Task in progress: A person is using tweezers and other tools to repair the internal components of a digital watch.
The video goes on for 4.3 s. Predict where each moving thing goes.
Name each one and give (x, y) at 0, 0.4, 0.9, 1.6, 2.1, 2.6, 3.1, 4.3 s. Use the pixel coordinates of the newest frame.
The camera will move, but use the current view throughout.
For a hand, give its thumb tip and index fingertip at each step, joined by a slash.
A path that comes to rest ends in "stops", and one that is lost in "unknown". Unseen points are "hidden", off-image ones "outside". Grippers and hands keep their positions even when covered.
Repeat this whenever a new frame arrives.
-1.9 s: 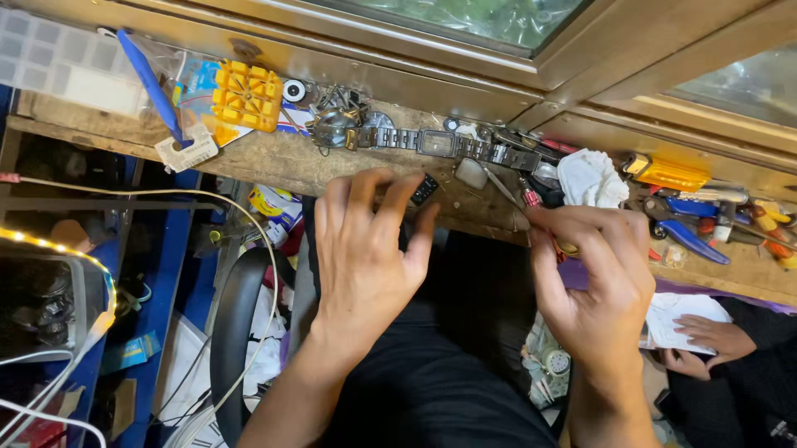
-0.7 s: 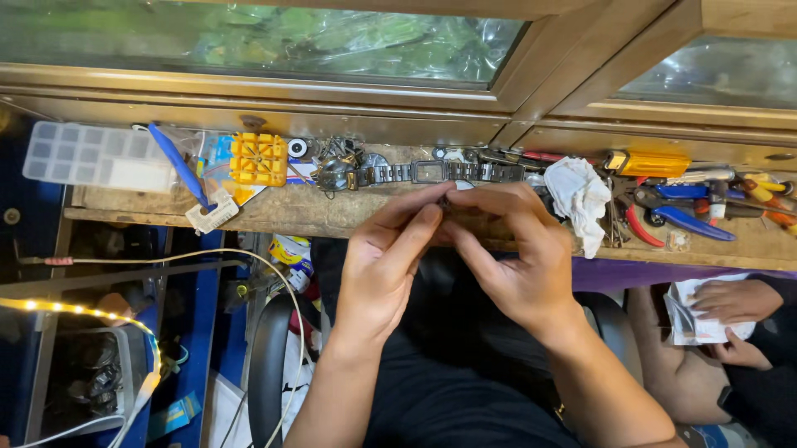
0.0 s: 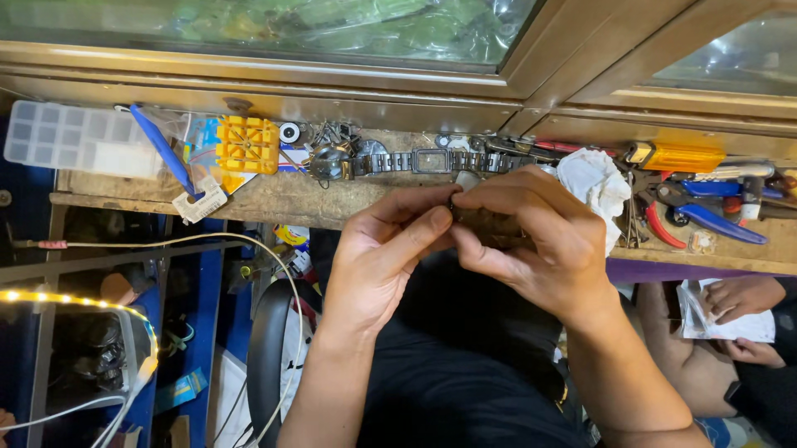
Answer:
small black rectangular watch dial with movement: (452, 205) (465, 222) (457, 234) (446, 252) (459, 270) (460, 267) (461, 248) (420, 205)
left hand: (442, 217)/(450, 192) (454, 240)/(460, 210) (445, 242)/(448, 210) (432, 263)/(443, 228) (442, 285)/(451, 245) (433, 282)/(442, 248) (457, 270)/(447, 237) (424, 221)/(420, 185)
right hand: (451, 225)/(463, 197) (465, 239)/(478, 222) (448, 243)/(459, 227) (457, 270)/(467, 244) (467, 293)/(474, 266) (473, 285)/(476, 261) (479, 252)/(471, 255) (553, 211)/(538, 208)

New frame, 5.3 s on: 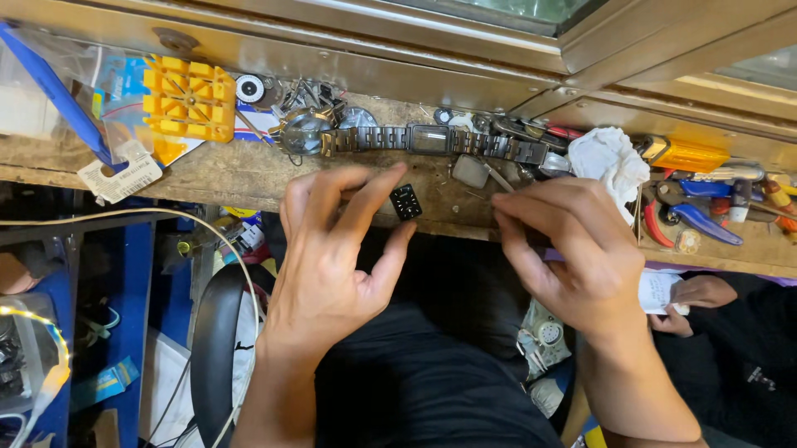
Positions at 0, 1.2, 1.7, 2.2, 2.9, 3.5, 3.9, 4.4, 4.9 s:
black box battery tester with yellow face: hidden hidden hidden hidden (491, 237) (499, 245) (476, 248) (435, 255) (427, 264)
left hand: (410, 227)/(403, 173) (377, 256)/(337, 171) unknown
right hand: (501, 210)/(506, 201) (471, 212)/(481, 202) (484, 232)/(497, 229) (509, 238)/(519, 237) (605, 313)/(587, 321) (607, 302)/(586, 298) (555, 291)/(544, 282) (520, 308)/(526, 296) (500, 327)/(511, 310)

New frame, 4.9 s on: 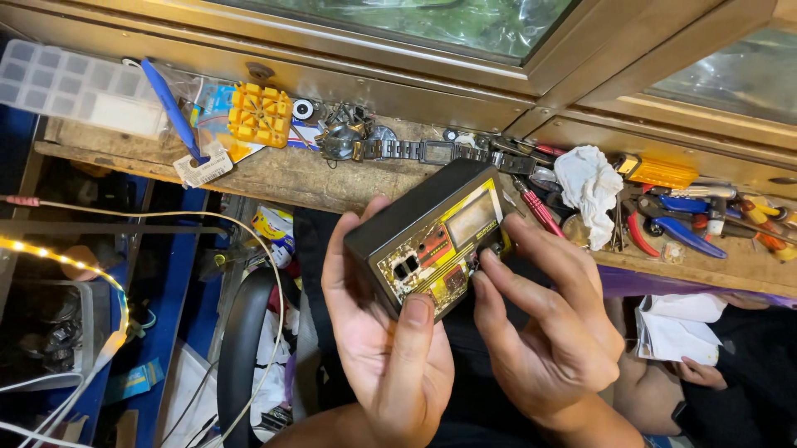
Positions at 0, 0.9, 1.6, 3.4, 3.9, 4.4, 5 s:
black box battery tester with yellow face: (430, 243) (427, 250) (439, 237) hidden hidden outside outside
left hand: (415, 305)/(350, 227) (426, 321)/(350, 241) (443, 312)/(369, 233) unknown
right hand: (481, 279)/(490, 265) (487, 280)/(494, 270) (491, 265)/(496, 263) (465, 224)/(471, 220) (467, 225)/(468, 223) (467, 215)/(472, 217) (508, 201)/(518, 192)

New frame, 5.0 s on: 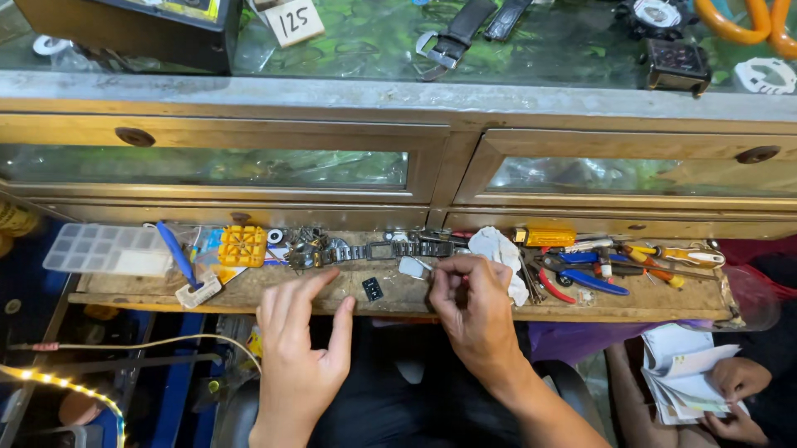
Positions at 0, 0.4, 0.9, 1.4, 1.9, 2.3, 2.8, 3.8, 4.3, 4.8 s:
left hand: (348, 301)/(337, 276) (366, 302)/(347, 275) (377, 301)/(363, 277) (377, 302)/(366, 277) (377, 302)/(368, 279) (379, 300)/(367, 278) (381, 299)/(372, 281) stops
right hand: (436, 279)/(442, 271) (414, 290)/(415, 283) (411, 294)/(407, 288) (414, 295)/(412, 286) (453, 270)/(454, 268) (483, 279)/(483, 276) (502, 272)/(501, 273) (531, 258)/(528, 253) (570, 277)/(564, 273) (590, 283)/(583, 277)

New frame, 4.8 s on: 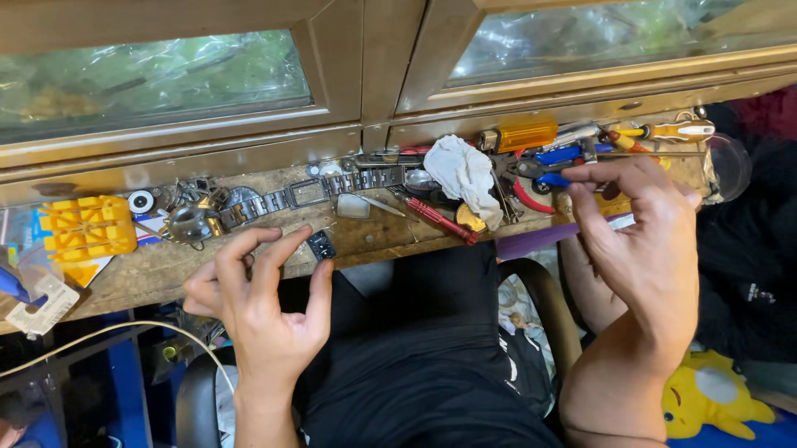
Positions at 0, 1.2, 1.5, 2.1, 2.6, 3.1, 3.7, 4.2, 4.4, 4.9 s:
small black rectangular watch dial with movement: (321, 245) (303, 247) (306, 244) (311, 243) (311, 240) stops
crumpled white cloth: (463, 174) (463, 174) (463, 174) (463, 174) (463, 174) (463, 174) (463, 174) (527, 128) (537, 132) (534, 151)
left hand: (324, 256)/(310, 238) (314, 260)/(293, 247) (322, 254)/(289, 248) (330, 254)/(286, 251) (329, 249)/(293, 239) (332, 256)/(299, 238) stops
right hand: (578, 188)/(570, 181) (474, 210)/(472, 212) (432, 227)/(430, 225) (432, 226)/(431, 225) (428, 216)/(423, 211) (441, 207)/(440, 207) (448, 199)/(453, 174) (526, 145)/(531, 148) (549, 144)/(535, 147) (567, 182)/(554, 169)

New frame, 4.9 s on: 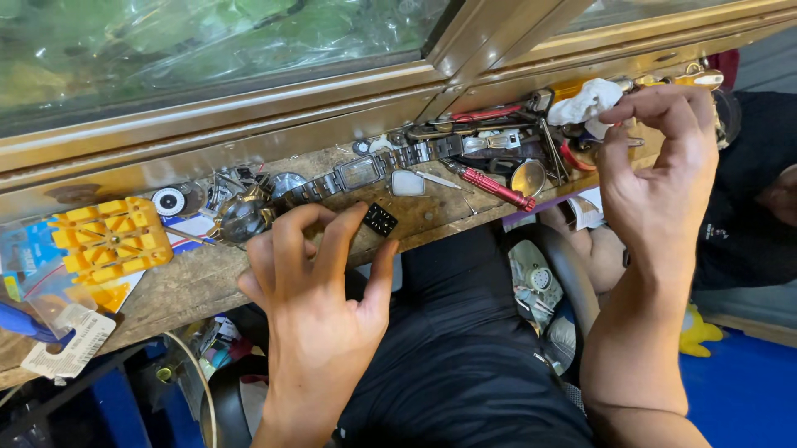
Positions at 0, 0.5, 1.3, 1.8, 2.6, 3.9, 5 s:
right hand: (624, 133)/(614, 121) (674, 128)/(662, 117) outside (379, 250)/(344, 226) (501, 171)/(497, 163) (521, 169)/(516, 156) (702, 147)/(699, 124)

